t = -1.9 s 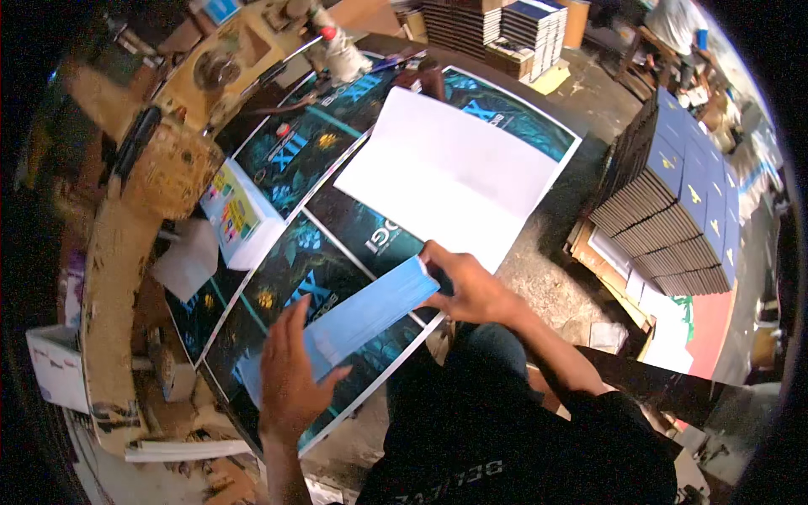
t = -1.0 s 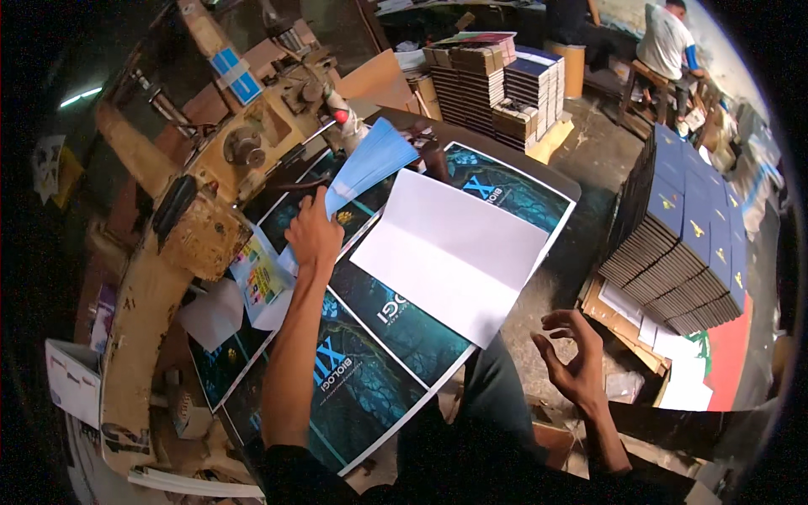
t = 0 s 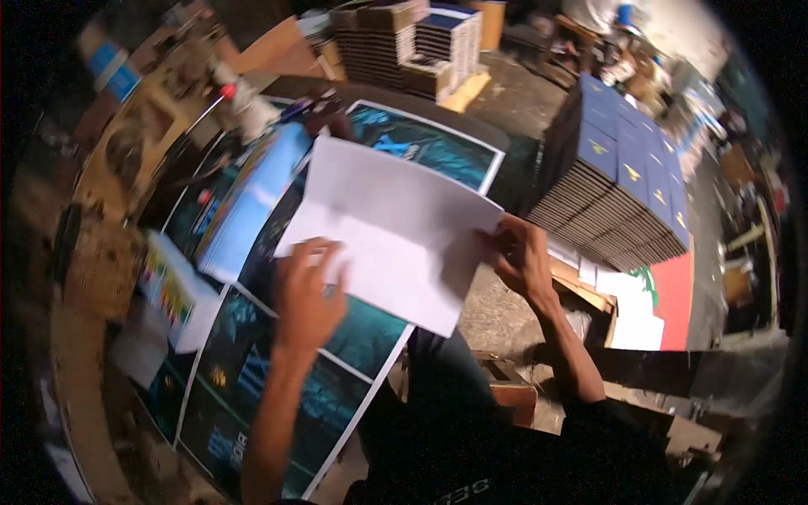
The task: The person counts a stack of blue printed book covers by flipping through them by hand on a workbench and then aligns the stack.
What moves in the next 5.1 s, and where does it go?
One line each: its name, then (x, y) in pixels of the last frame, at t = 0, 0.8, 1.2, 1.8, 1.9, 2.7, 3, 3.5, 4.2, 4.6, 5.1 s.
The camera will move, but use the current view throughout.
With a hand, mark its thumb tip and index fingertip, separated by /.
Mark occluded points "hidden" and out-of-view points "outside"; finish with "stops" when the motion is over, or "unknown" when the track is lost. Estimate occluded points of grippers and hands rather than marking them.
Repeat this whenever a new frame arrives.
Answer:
stack of unfolded white-backed covers: (389, 234) (368, 240) (362, 259) stops
blue printed book cover: hidden hidden hidden (285, 420) (296, 418) (327, 494) stops
blue printed book cover: hidden hidden hidden hidden hidden hidden hidden hidden (333, 310) (278, 434) (240, 438)
left hand: (344, 267)/(338, 248) (335, 348)/(310, 329) (322, 403)/(289, 389) (317, 395)/(252, 385) (327, 392)/(275, 381) (311, 398)/(266, 384) (268, 466)/(227, 479) (268, 473)/(224, 485) (331, 414)/(291, 389) (308, 414)/(256, 394) (354, 401)/(275, 382)
right hand: (485, 248)/(479, 227) (364, 334)/(373, 247) (371, 313)/(365, 259) (335, 370)/(323, 343) (342, 332)/(338, 279) (337, 405)/(299, 373) (337, 418)/(303, 390) unknown

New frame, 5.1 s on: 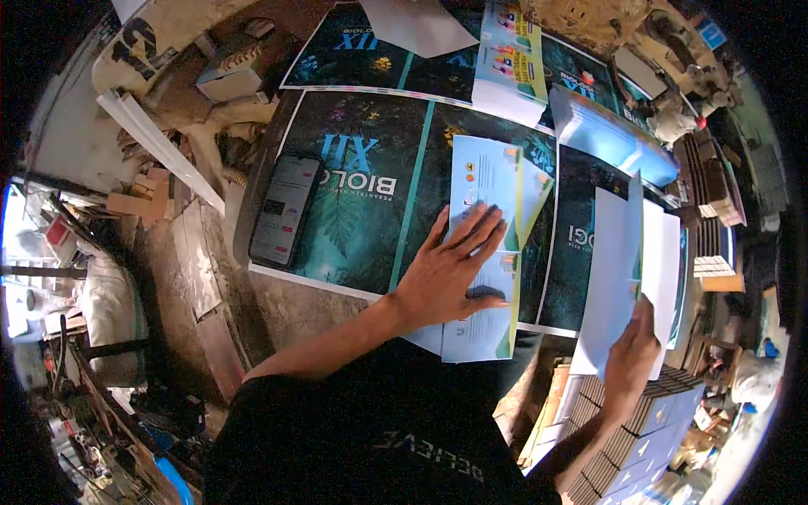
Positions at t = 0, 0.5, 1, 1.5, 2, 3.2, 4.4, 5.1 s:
black smartphone: (284, 210) (284, 210) (284, 210) (284, 210) (342, 160) (339, 160) (348, 160) (348, 160)
blue printed book cover: (625, 278) (488, 260) hidden hidden hidden hidden hidden hidden
blue printed book cover: hidden hidden (520, 258) (483, 261) (483, 261) (483, 261) hidden hidden
blue printed book cover: hidden hidden hidden hidden hidden hidden (549, 264) (489, 258)
left hand: (502, 308)/(497, 217) (501, 298)/(489, 210) (502, 268)/(474, 179) (369, 217)/(304, 156) (361, 184)/(286, 133) (340, 174)/(308, 132) (509, 287)/(507, 205) (501, 269)/(489, 195)
right hand: (636, 319)/(640, 293) (581, 294)/(635, 283) (551, 302)/(560, 276) (448, 330)/(493, 268) (448, 331)/(493, 268) (450, 330)/(493, 268) (566, 330)/(584, 288) (607, 327)/(616, 288)

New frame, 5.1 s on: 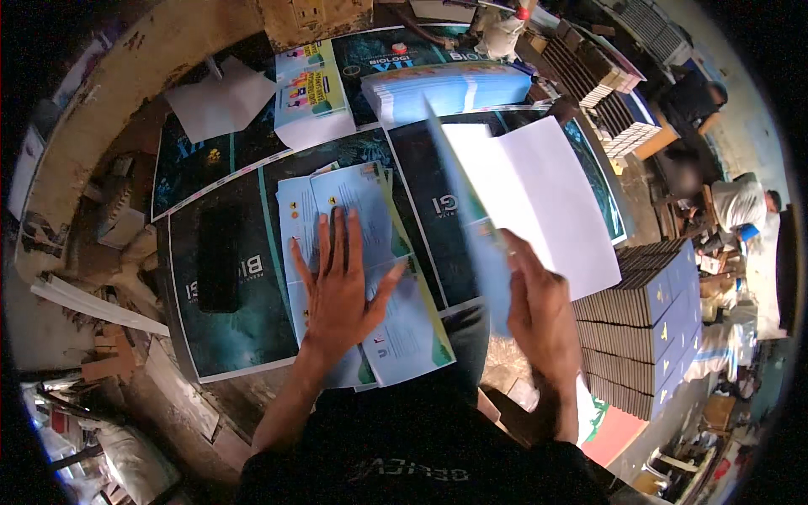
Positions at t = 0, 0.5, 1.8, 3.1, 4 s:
blue printed book cover: (477, 221) (381, 264) hidden hidden hidden
left hand: (395, 274)/(345, 217) (367, 281)/(340, 223) (389, 273)/(360, 213) (390, 283)/(347, 215) (395, 276)/(346, 203)
right hand: (520, 273)/(505, 232) (394, 311)/(410, 245) (477, 294)/(516, 233) (461, 341)/(458, 283) (463, 340)/(460, 283)

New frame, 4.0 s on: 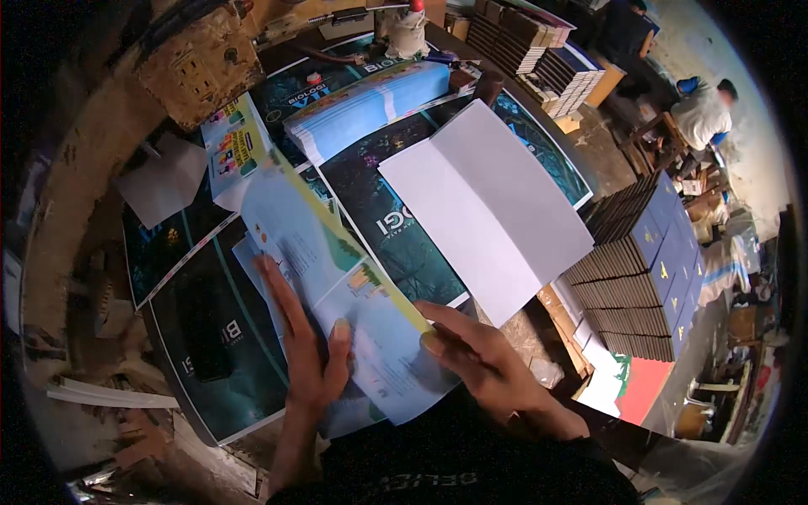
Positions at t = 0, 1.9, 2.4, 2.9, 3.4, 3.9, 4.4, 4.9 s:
left hand: (349, 314)/(285, 259) (382, 327)/(319, 272) (349, 308)/(311, 253) (310, 330)/(296, 293) (308, 250)/(282, 214) (337, 312)/(304, 271) (355, 328)/(324, 285) (358, 321)/(316, 275)
right hand: (429, 355)/(409, 304) (483, 298)/(490, 248) (410, 357)/(408, 312) (364, 387)/(364, 297) (345, 385)/(350, 309) (350, 399)/(346, 331) (487, 294)/(489, 238) (414, 343)/(426, 287)

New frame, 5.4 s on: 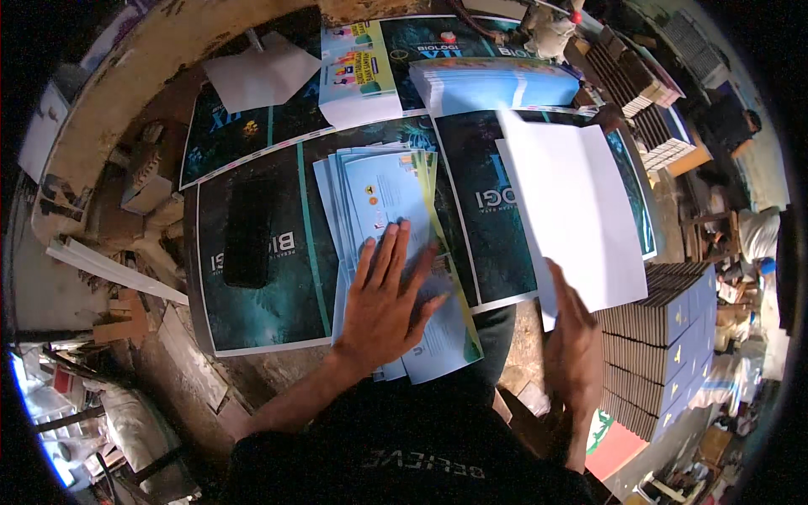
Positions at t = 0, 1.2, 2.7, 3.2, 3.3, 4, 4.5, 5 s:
blue printed book cover: hidden hidden (470, 242) (414, 263) (414, 263) (414, 263) hidden hidden
left hand: (433, 292)/(429, 245) (429, 266)/(400, 198) (438, 275)/(397, 191) (423, 275)/(404, 218) (422, 276)/(403, 218) (436, 299)/(414, 225) (433, 293)/(413, 230) (437, 282)/(409, 218)
right hand: (561, 311)/(551, 263) (493, 322)/(514, 279) (519, 361)/(514, 302) (535, 318)/(553, 272) (542, 323)/(550, 281) (526, 320)/(530, 250) (552, 311)/(560, 266) (452, 312)/(455, 308)

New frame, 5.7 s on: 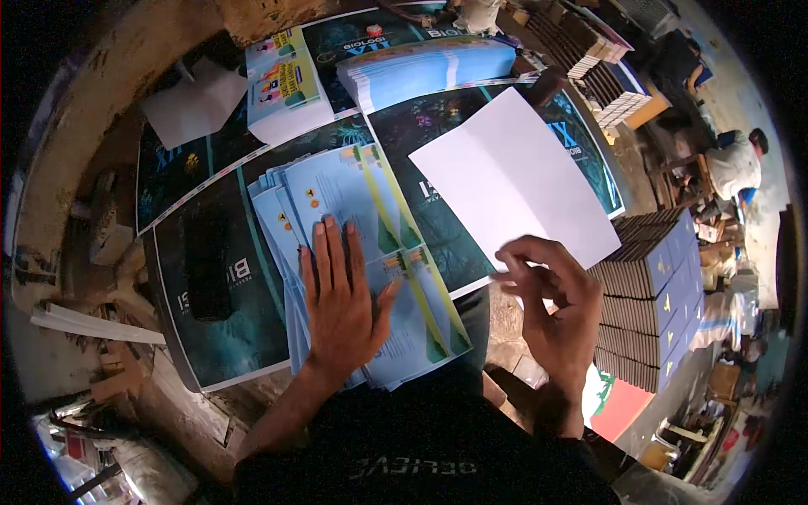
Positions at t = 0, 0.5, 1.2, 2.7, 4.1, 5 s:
blue printed book cover: (505, 202) (426, 241) (370, 265) hidden hidden hidden
left hand: (388, 283)/(349, 227) (390, 285)/(346, 227) (405, 290)/(340, 219) (386, 282)/(348, 218) (408, 301)/(359, 222) (405, 291)/(361, 217)
right hand: (506, 268)/(502, 243) (496, 264)/(492, 246) (486, 271)/(510, 218) (460, 299)/(485, 240) (500, 289)/(495, 243) (500, 300)/(484, 237)

